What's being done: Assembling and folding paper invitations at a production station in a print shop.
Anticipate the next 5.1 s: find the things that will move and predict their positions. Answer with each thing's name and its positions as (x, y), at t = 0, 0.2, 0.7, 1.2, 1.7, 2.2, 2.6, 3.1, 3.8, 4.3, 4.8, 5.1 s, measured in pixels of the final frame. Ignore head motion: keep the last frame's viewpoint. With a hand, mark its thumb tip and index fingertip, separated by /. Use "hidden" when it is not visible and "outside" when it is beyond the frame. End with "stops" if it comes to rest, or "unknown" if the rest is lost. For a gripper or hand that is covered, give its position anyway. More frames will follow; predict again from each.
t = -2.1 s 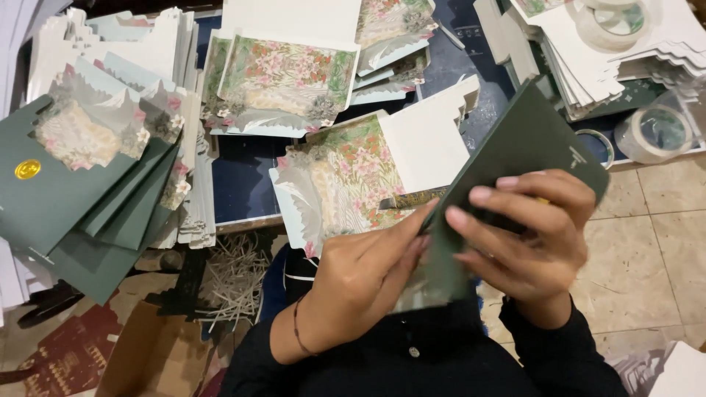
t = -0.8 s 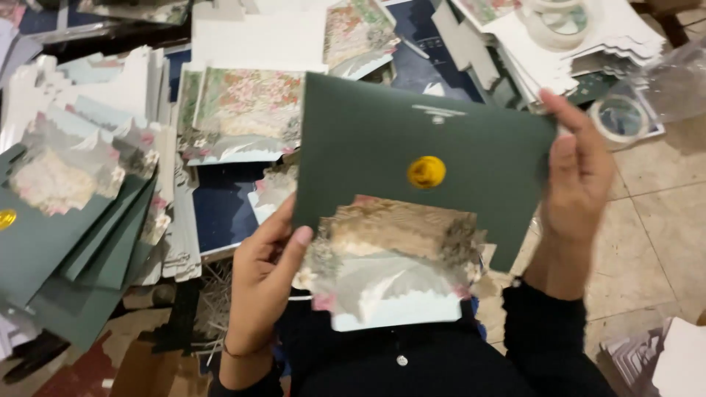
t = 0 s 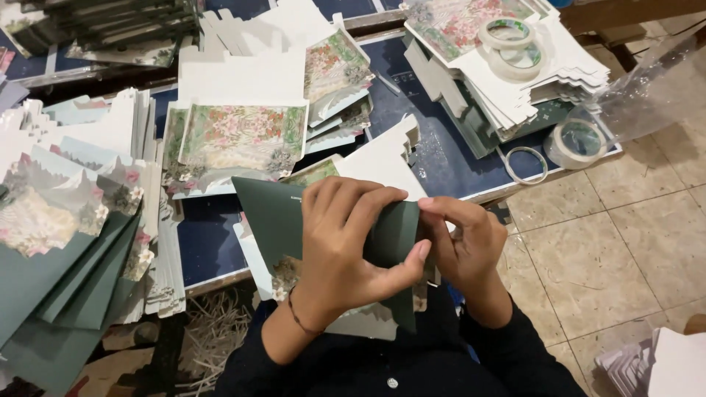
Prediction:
green floral invitation envelope with gold seal: (314, 243) (312, 247) (324, 257) (319, 262) (324, 267) (346, 272) (323, 227) (322, 229) (310, 228) (266, 243) outside outside
green floral invitation envelope with gold seal: (243, 119) (243, 119) (243, 119) (243, 119) (243, 119) (243, 119) (243, 119) (243, 119) (243, 119) (243, 119) (222, 124) (227, 131)
left hand: (426, 238)/(402, 200) (425, 246)/(404, 205) (413, 247)/(398, 218) (388, 228)/(361, 197) (351, 229)/(349, 201) (347, 219)/(346, 209) (393, 260)/(399, 209) (381, 223)/(397, 192) (368, 228)/(383, 192) (183, 247)/(169, 231) outside (127, 210)/(93, 189)
right hand: (429, 214)/(433, 201) (424, 229)/(427, 210) (422, 218)/(416, 209) (399, 242)/(399, 192) (397, 265)/(397, 230) (413, 271)/(399, 241) (417, 245)/(412, 184) (407, 249)/(408, 191) (382, 293)/(381, 194) (352, 179)/(324, 154) (279, 178)/(253, 148) (296, 142)/(279, 139)

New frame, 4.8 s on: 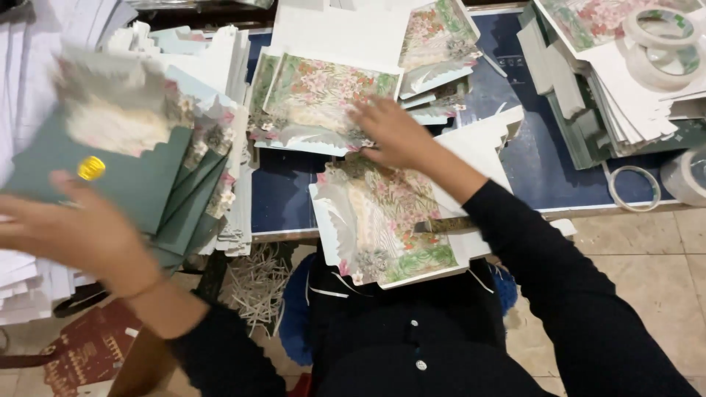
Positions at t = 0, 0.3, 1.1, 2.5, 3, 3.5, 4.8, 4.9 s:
green floral invitation envelope with gold seal: (329, 79) (330, 88) outside (555, 210) (566, 268) (560, 304) (597, 245) (606, 227)
green floral invitation envelope with gold seal: hidden hidden (337, 125) (378, 142) stops
left hand: (53, 177)/outside (247, 152)/(220, 124) (374, 142)/(386, 124) (439, 192)/(456, 175) (489, 204)/(493, 186) (532, 242)/(536, 219) (464, 271)/(491, 247) (467, 262)/(488, 237)
right hand: (367, 147)/(348, 110) (393, 112)/(375, 106) (677, 168)/(667, 140) (701, 209)/outside (596, 259)/(556, 203) (557, 224)/(553, 208) (540, 224)/(614, 164) (513, 263)/(542, 218)

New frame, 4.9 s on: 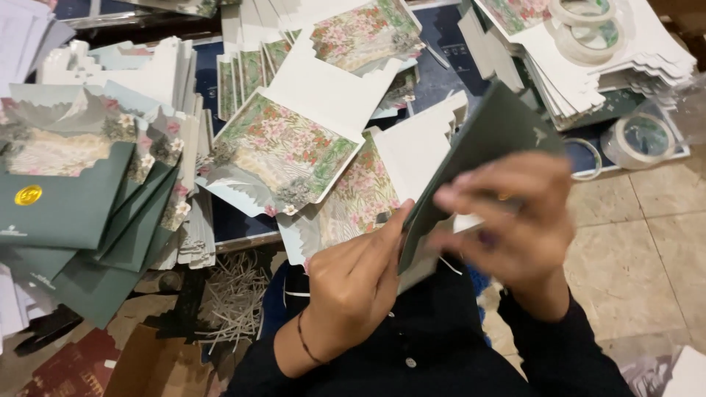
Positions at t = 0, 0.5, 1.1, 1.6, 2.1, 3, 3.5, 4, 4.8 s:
green floral invitation envelope with gold seal: (474, 176) (489, 179) (449, 180) (367, 244) (391, 261) (397, 252) (384, 237) (375, 233) (395, 201)
left hand: (395, 235)/(408, 208) (408, 239)/(411, 204) (329, 216)/(324, 175) (469, 196)/(442, 140) (476, 239)/(446, 186) (465, 240)/(445, 207) (441, 214)/(417, 179) (405, 200)/(405, 170) (447, 244)/(456, 181)
right hand: (432, 230)/(451, 184) (429, 226)/(420, 223) (590, 124)/(593, 78) (469, 165)/(465, 151) (480, 194)/(480, 185) (474, 224)/(468, 196) (444, 238)/(452, 187) (445, 254)/(445, 219) (464, 239)/(472, 174)

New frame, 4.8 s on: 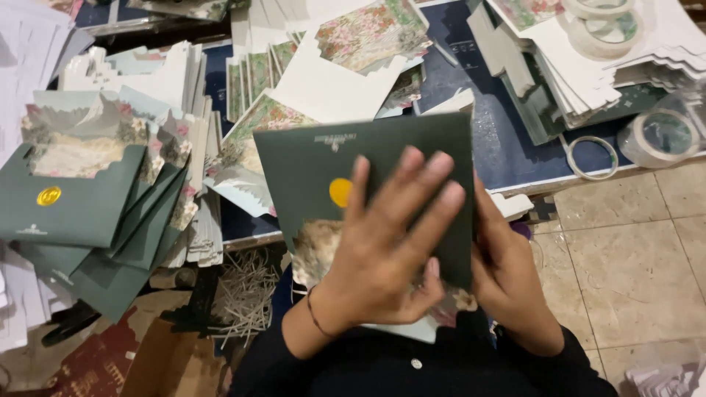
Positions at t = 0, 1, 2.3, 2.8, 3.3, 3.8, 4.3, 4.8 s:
green floral invitation envelope with gold seal: (370, 210) (337, 204) (63, 187) stops
green floral invitation envelope with gold seal: (303, 108) (303, 108) (317, 111) (399, 140) (444, 166) (458, 212) (449, 249) (469, 234)
left hand: (438, 248)/(445, 184) (406, 221)/(421, 166) (203, 131)/(179, 101) (288, 82)/(296, 123) (322, 151)/(346, 122) (406, 176)/(411, 158) (442, 209)/(444, 192) (439, 229)/(437, 202)
right hand: (461, 241)/(469, 175) (414, 261)/(427, 161) (377, 112)/(386, 81) (510, 132)/(540, 81) (578, 168)/(611, 128) (504, 203)/(466, 160) (477, 193)/(471, 179) (519, 164)/(513, 160)

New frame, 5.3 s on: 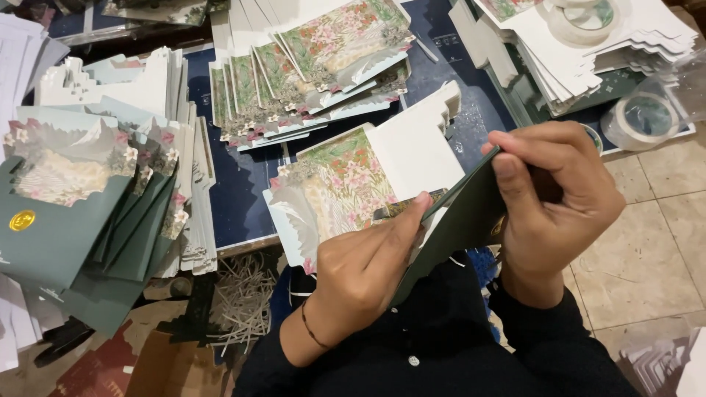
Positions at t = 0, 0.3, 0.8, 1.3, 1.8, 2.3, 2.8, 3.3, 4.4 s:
green floral invitation envelope with gold seal: (461, 221) (467, 216) (484, 197) (479, 183) (474, 177) (399, 195) (364, 222) (352, 232) (353, 243)
left hand: (418, 224)/(419, 201) (419, 242)/(425, 212) (394, 243)/(415, 215) (402, 245)/(413, 205) (390, 254)/(387, 202) (337, 185)/(314, 132) (456, 216)/(436, 161) (486, 240)/(449, 195) (464, 215)/(442, 198)
right hand: (495, 149)/(499, 139) (494, 161)/(511, 137) (463, 175)/(528, 115) (428, 241)/(428, 212) (462, 204)/(451, 207) (522, 142)/(518, 113) (445, 188)/(439, 176) (478, 196)/(469, 198) (468, 194)/(472, 193)

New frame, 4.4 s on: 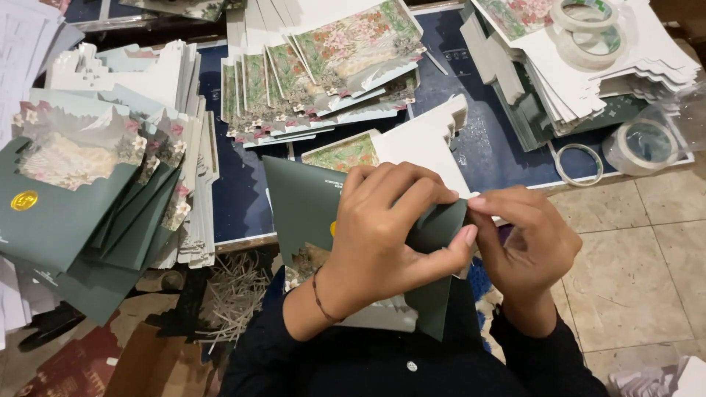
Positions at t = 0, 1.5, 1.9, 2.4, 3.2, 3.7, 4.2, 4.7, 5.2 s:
green floral invitation envelope with gold seal: (359, 243) (365, 256) (369, 254) (362, 254) (363, 208) (347, 210) (14, 143) (48, 169) (48, 169)
unfolded floral invitation envelope sheet: (351, 40) (351, 40) (351, 40) (351, 40) (351, 40) (351, 40) (345, 40) (332, 78) hidden
unfolded floral invitation envelope sheet: hidden hidden hidden hidden hidden hidden hidden (238, 79) (323, 123)
left hand: (470, 222)/(450, 204) (425, 215)/(415, 183) (409, 197)/(427, 179) (416, 185)/(418, 172) (429, 211)/(454, 180) (351, 192)/(355, 151) outside (295, 146)/(282, 117) (341, 185)/(347, 160)
right hand: (474, 203)/(478, 201) (433, 272)/(446, 226) (445, 267)/(453, 227) (439, 277)/(450, 215) (442, 237)/(460, 177) (402, 212)/(386, 151) (411, 81)/(383, 58) (422, 61)/(409, 58) unknown

